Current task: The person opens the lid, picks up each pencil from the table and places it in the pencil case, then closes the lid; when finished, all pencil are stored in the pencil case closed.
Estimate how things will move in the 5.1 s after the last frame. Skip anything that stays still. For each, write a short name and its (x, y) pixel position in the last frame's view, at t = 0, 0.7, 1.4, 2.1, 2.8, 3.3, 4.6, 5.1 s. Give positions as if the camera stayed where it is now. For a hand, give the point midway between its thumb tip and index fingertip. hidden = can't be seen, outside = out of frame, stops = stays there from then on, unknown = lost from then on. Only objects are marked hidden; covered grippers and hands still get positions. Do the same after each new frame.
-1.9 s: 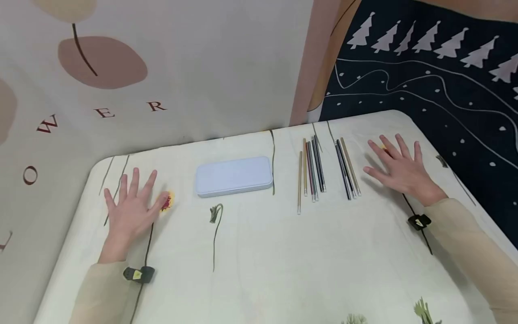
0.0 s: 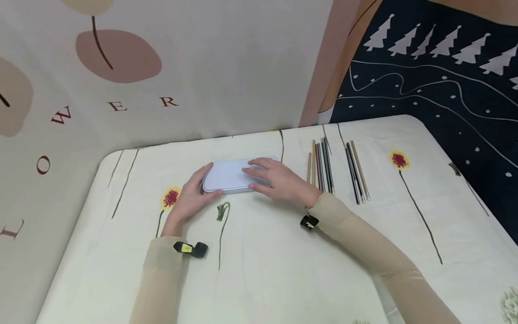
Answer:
light blue pencil case: (241, 176) (242, 174) (240, 169) (240, 168) (240, 168) (241, 170) (241, 163) (243, 162)
right hand: (239, 179) (238, 179) (237, 170) (237, 166) (237, 167) (255, 162) (257, 127) (262, 123)

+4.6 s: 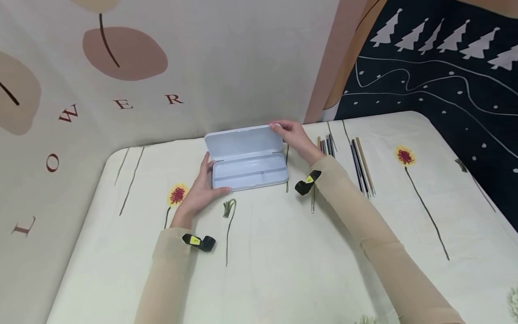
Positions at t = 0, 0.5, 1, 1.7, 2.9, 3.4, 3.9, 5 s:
tan pencil: (366, 166) (366, 166) (366, 166) (366, 166) (366, 166) (366, 166) (364, 166) (346, 158)
right hand: (262, 124) (267, 121) (279, 126) (320, 127) (364, 155) (361, 162) (357, 163) (342, 156)

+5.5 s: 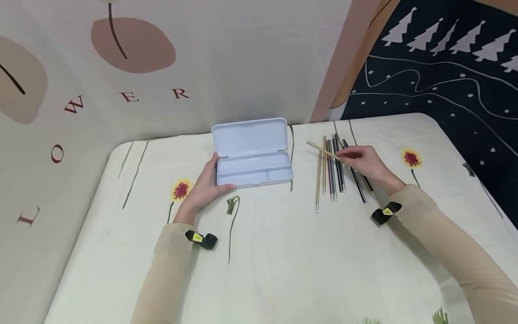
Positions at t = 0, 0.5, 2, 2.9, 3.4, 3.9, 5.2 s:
tan pencil: (337, 157) (319, 158) (264, 157) (247, 165) (251, 167) hidden hidden
right hand: (332, 156) (315, 157) (260, 156) (242, 164) (247, 167) (254, 163) (293, 161)

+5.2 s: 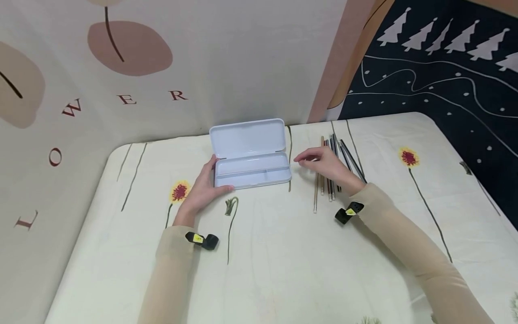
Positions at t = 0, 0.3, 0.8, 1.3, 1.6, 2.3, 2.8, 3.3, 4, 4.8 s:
black pencil: (356, 167) (356, 167) (356, 167) (356, 167) (356, 167) (358, 168) (357, 166) (352, 159) (333, 155) (304, 156)
right hand: (291, 161) (303, 161) (320, 160) (337, 161) (347, 160) (350, 163) (349, 162) (347, 158) (329, 154) (300, 156)

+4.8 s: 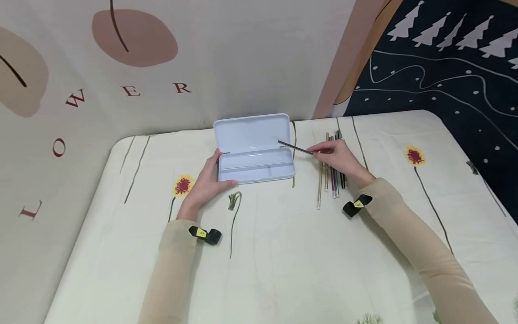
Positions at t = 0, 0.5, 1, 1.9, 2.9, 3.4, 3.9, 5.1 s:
black pencil: (309, 152) (291, 151) (271, 152) (253, 160) stops
right hand: (305, 152) (288, 152) (268, 153) (248, 160) (261, 157) (275, 152) (297, 153) (343, 158)

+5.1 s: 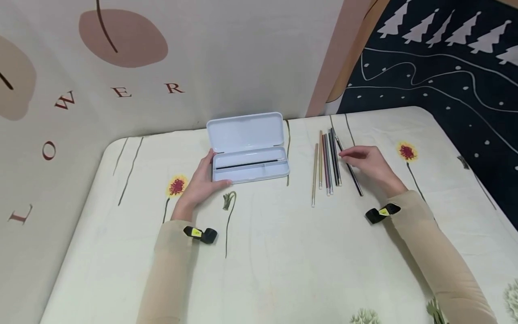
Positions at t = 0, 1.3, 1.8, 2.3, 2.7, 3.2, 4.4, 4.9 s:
dark blue pencil: (350, 167) (355, 157) (344, 157) (328, 156) (314, 155) (299, 154) (261, 147) (249, 156)
right hand: (336, 155) (347, 153) (338, 155) (322, 154) (309, 154) (293, 153) (256, 146) (244, 155)

